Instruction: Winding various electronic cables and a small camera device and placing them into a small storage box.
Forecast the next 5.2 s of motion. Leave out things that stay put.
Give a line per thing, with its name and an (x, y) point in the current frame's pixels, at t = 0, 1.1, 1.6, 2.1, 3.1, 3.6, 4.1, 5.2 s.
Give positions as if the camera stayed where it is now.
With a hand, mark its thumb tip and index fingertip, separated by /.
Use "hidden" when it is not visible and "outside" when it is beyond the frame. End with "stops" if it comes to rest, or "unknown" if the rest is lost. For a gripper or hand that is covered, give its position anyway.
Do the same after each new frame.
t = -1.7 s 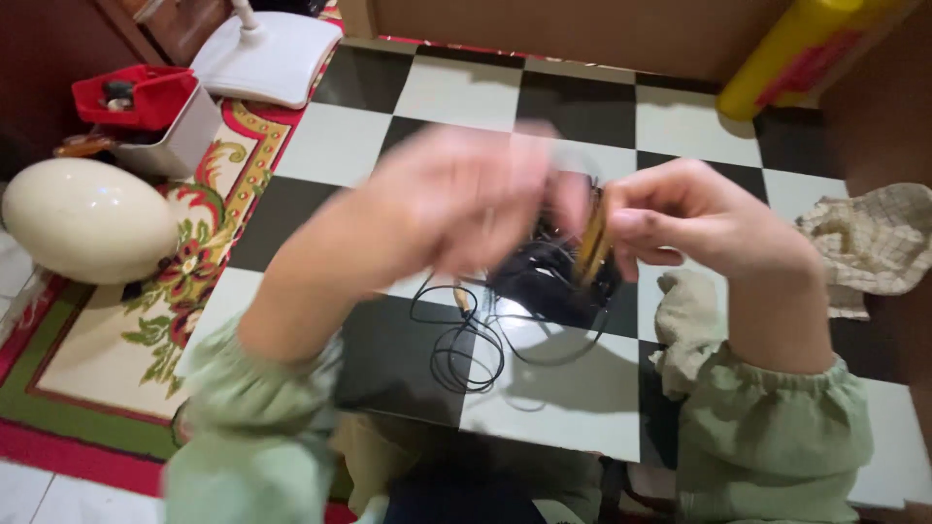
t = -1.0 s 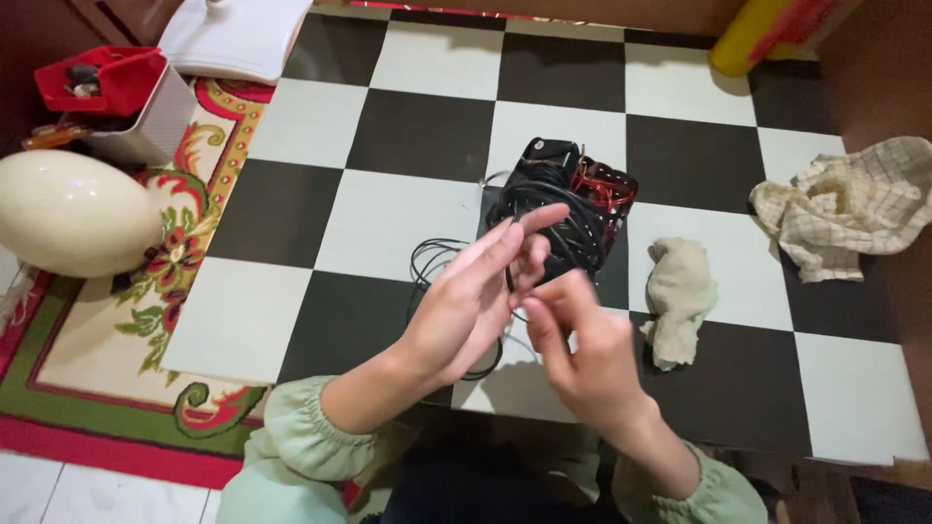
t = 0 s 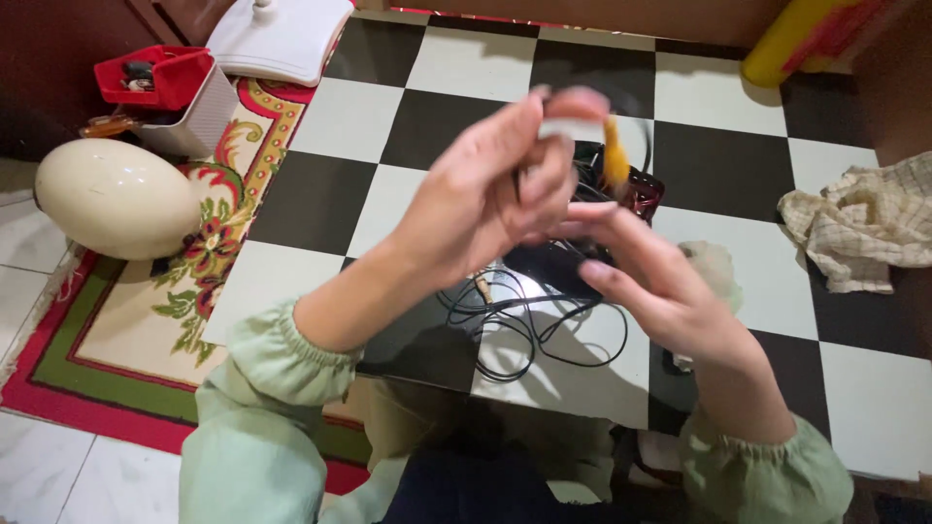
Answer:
black cable with yellow RCA plug: (568, 204) (645, 170) (629, 145) (626, 165) (634, 254) (641, 236) (609, 229) (598, 197)
left hand: (516, 100)/(589, 121) (623, 184)/(658, 149) (634, 146)/(612, 129) (583, 79)/(591, 147) (621, 242)/(616, 271) (634, 222)/(640, 160) (532, 247)/(520, 256) (589, 208)/(584, 189)
right hand: (588, 263)/(558, 228) (687, 142)/(679, 104) (651, 155)/(622, 124) (632, 282)/(546, 221) (653, 201)/(640, 196) (652, 211)/(679, 209) (855, 154)/(822, 194) (641, 196)/(619, 175)

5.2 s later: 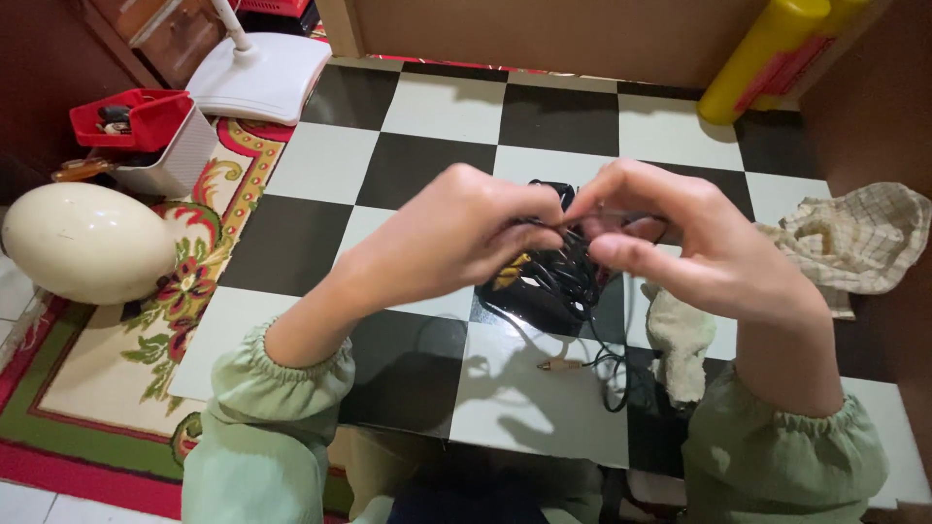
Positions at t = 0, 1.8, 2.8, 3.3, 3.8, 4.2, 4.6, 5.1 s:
black cable with yellow RCA plug: (561, 240) (565, 282) (556, 209) (539, 202) (535, 198) (477, 199) (473, 185) (453, 166)
left hand: (553, 251)/(547, 233) (534, 240)/(539, 297) (562, 244)/(573, 203) (534, 212)/(511, 181) (521, 189)/(516, 172) (470, 167)/(444, 186) (444, 135)/(421, 163) (427, 107)/(424, 139)
right hand: (599, 239)/(579, 220) outside/(514, 38) (597, 221)/(577, 210) (631, 162)/(584, 190) (612, 178)/(570, 167) (638, 145)/(621, 158) (724, 171)/(711, 157) (770, 176)/(756, 193)

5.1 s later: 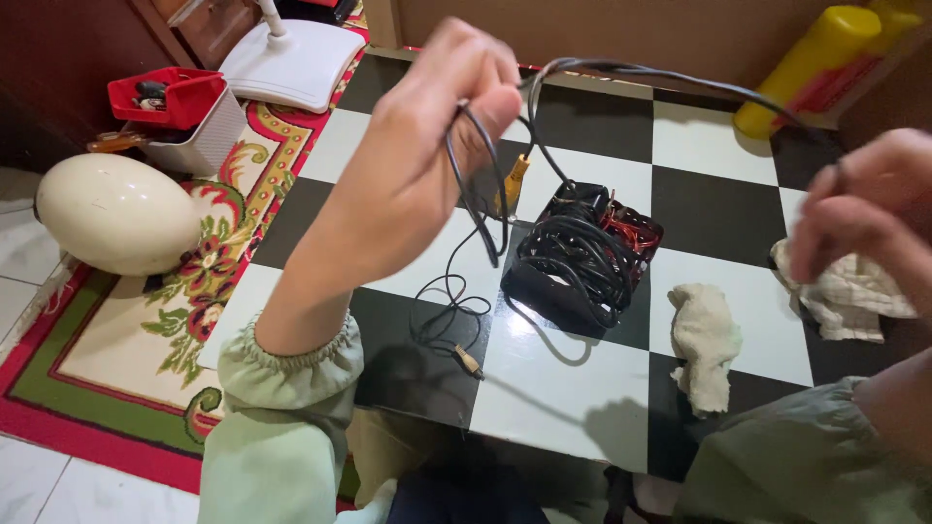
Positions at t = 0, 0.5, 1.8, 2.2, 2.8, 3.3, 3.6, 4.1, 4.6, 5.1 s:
black cable with yellow RCA plug: (502, 160) (476, 205) (586, 269) (599, 223) (603, 253) (590, 241) (571, 216) (607, 240) (592, 218) (594, 221)
left hand: (499, 96)/(487, 129) (472, 61)/(475, 130) (576, 294)/(546, 288) (616, 196)/(580, 211) (616, 227)/(608, 224) (584, 200)/(548, 235) (550, 151)/(510, 196) (610, 209)/(582, 217) (584, 190)/(554, 187) (601, 221)/(568, 239)
right hand: (825, 194)/(808, 211) (664, 283)/(660, 191) (622, 178)/(610, 204) (624, 178)/(624, 165) (658, 137)/(639, 129) (729, 182)/(714, 215) (731, 207)/(702, 235) (649, 176)/(671, 160) (676, 167)/(659, 145) (648, 199)/(651, 152)

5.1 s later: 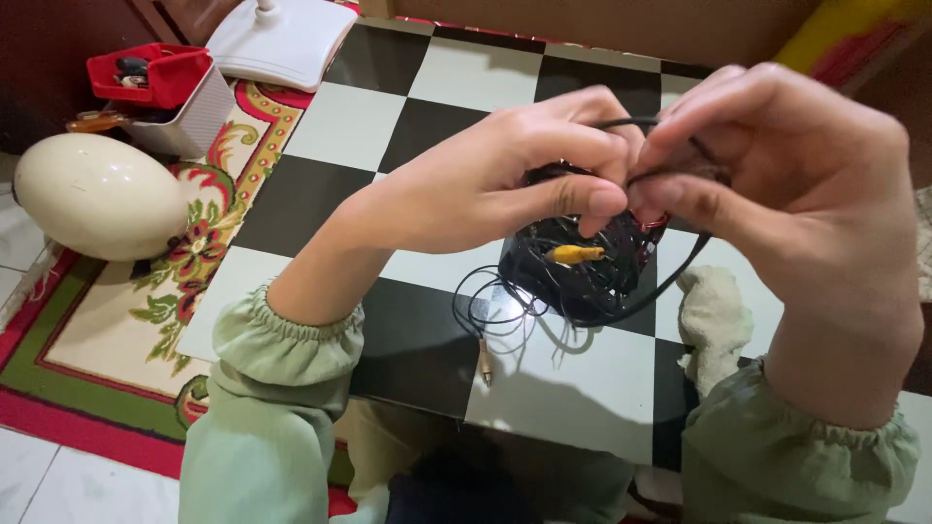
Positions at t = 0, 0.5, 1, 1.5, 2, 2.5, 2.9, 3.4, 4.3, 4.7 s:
black cable with yellow RCA plug: (604, 211) (629, 185) (617, 223) (617, 169) (623, 146) (621, 134) (619, 131) (646, 103) (592, 154) (569, 161)
left hand: (614, 212)/(575, 231) (634, 156)/(590, 129) (635, 191)/(609, 220) (625, 194)/(611, 169) (631, 151)/(611, 123) (582, 132)/(620, 112) (608, 123)/(617, 98) (580, 91)/(552, 76) (604, 153)/(593, 145) (585, 126)/(533, 152)
right hand: (663, 188)/(667, 135) (746, 114)/(737, 87) (688, 160)/(672, 88) (675, 247)/(643, 153) (651, 163)/(629, 168) (632, 165)/(626, 160) (615, 161)/(600, 153) (714, 154)/(700, 122) (608, 184)/(592, 174) (652, 159)/(640, 150)

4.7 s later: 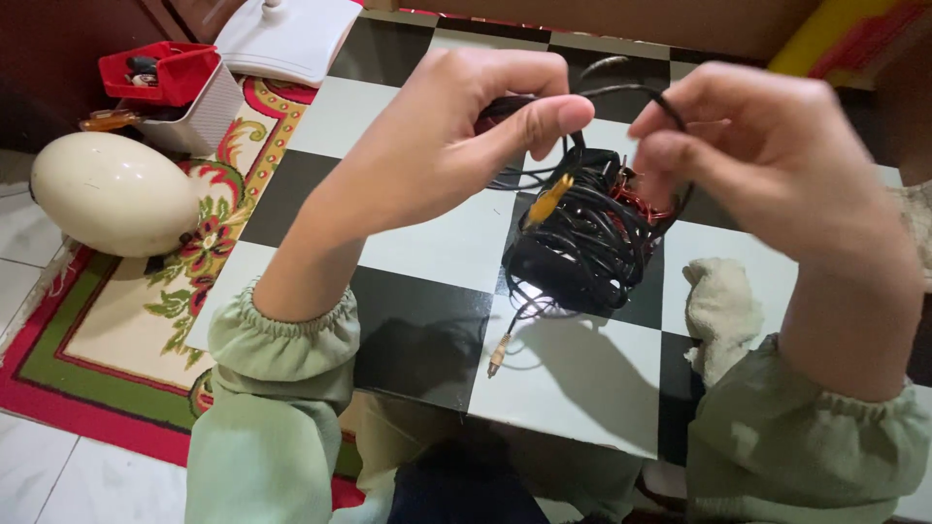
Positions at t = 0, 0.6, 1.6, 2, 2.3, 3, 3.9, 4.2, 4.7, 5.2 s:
black cable with yellow RCA plug: (568, 146) (593, 203) (520, 94) (594, 185) (617, 140) (582, 102) (631, 199) (619, 166) (561, 57) (623, 208)
left hand: (582, 108)/(531, 137) (636, 245)/(596, 187) outside/(470, 40) (613, 155)/(587, 110) (625, 132)/(613, 87) (503, 8)/(498, 23) (657, 173)/(620, 159) (623, 110)/(602, 119) outside/(433, 18) (619, 132)/(627, 157)
right hand: (656, 142)/(643, 132) (638, 116)/(637, 118) (622, 176)/(606, 159) (674, 159)/(678, 153) (664, 152)/(631, 100) (658, 131)/(643, 92) (754, 138)/(668, 121) (583, 200)/(585, 144) (577, 224)/(595, 252) (758, 114)/(673, 83)

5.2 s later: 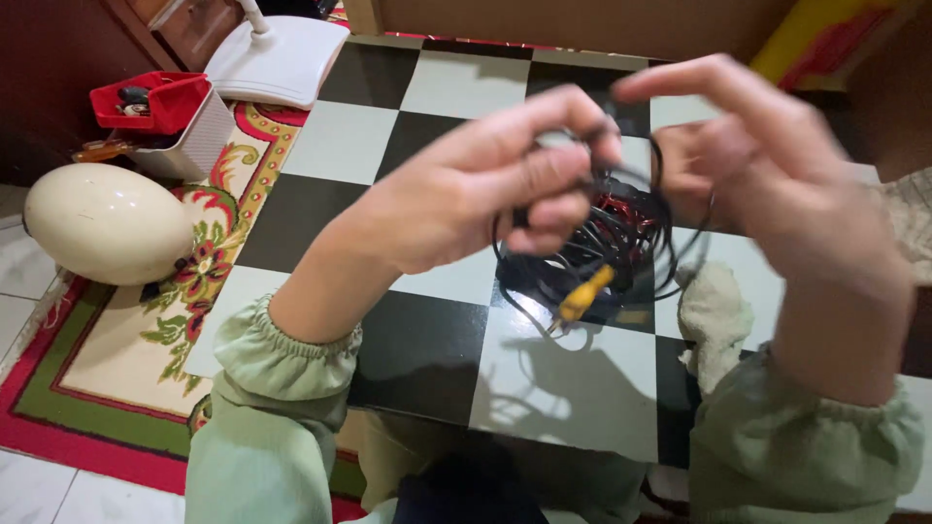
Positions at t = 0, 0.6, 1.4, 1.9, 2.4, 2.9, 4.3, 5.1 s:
black cable with yellow RCA plug: (590, 218) (570, 142) (573, 135) (504, 143) (492, 132) (545, 137) (589, 128) (611, 131)
left hand: (576, 149)/(589, 170) (542, 72)/(554, 94) (505, 50)/(527, 97) (443, 25)/(489, 87) (483, 66)/(482, 108) (537, 95)/(551, 145) (539, 73)/(560, 140) (593, 113)/(579, 94)
right hand: (703, 126)/(630, 99) (608, 208)/(606, 188) (592, 151)/(572, 172) (688, 105)/(683, 163) (770, 86)/(745, 158) (696, 100)/(717, 127) (662, 117)/(662, 136) (647, 107)/(636, 135)

